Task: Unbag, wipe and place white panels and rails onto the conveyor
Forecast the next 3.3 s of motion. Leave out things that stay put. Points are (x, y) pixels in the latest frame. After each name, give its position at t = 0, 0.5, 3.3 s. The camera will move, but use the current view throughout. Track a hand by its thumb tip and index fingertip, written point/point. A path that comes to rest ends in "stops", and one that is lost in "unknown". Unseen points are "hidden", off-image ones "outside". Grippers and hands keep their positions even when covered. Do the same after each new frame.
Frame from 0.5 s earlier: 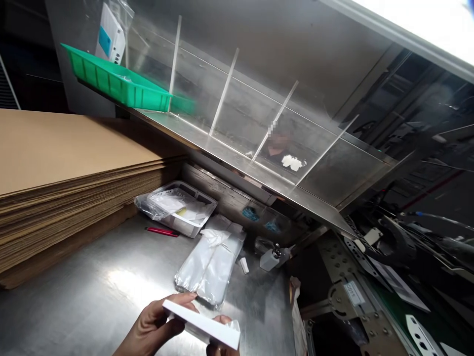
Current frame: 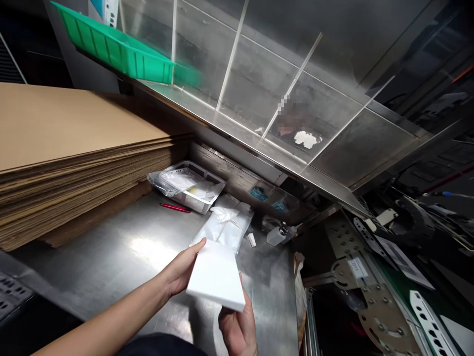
left hand: (212, 241)/(219, 252) (212, 250)/(216, 261) unknown

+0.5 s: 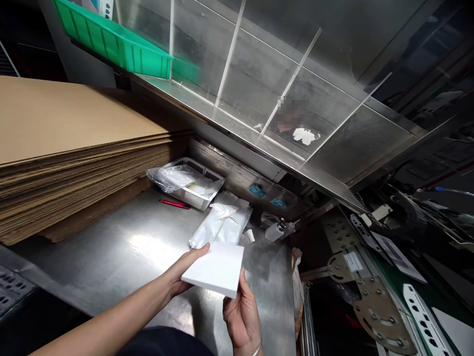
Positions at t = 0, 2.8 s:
right hand: (241, 268)/(233, 263) (218, 238)/(220, 244)

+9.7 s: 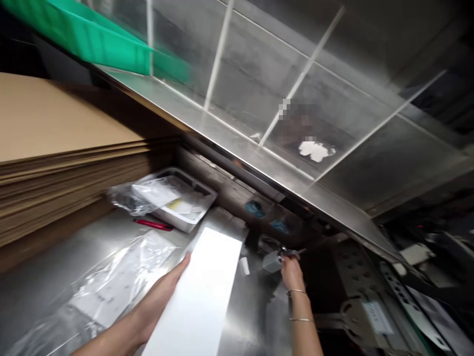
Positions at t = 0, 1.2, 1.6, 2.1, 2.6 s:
white panel: (199, 297) (151, 338) (143, 348) (142, 338) (121, 352)
white wiping cloth: hidden hidden outside outside (240, 331)
left hand: (192, 255)/(220, 277) (148, 283)/(165, 280) (139, 298)/(162, 286) (131, 296)/(147, 288) (100, 289)/(153, 284)
right hand: (279, 254)/(279, 251) (180, 346)/(167, 314) (180, 303)/(174, 280) (182, 304)/(173, 283) (248, 298)/(247, 279)

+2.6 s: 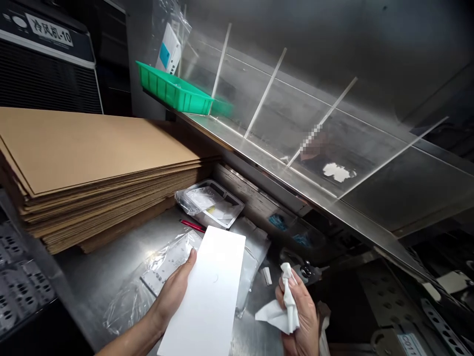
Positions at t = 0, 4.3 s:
white panel: (207, 295) (230, 291)
left hand: (197, 251)/(218, 259) (230, 300)/(230, 275)
right hand: (288, 281)/(285, 269) (240, 297)/(221, 304)

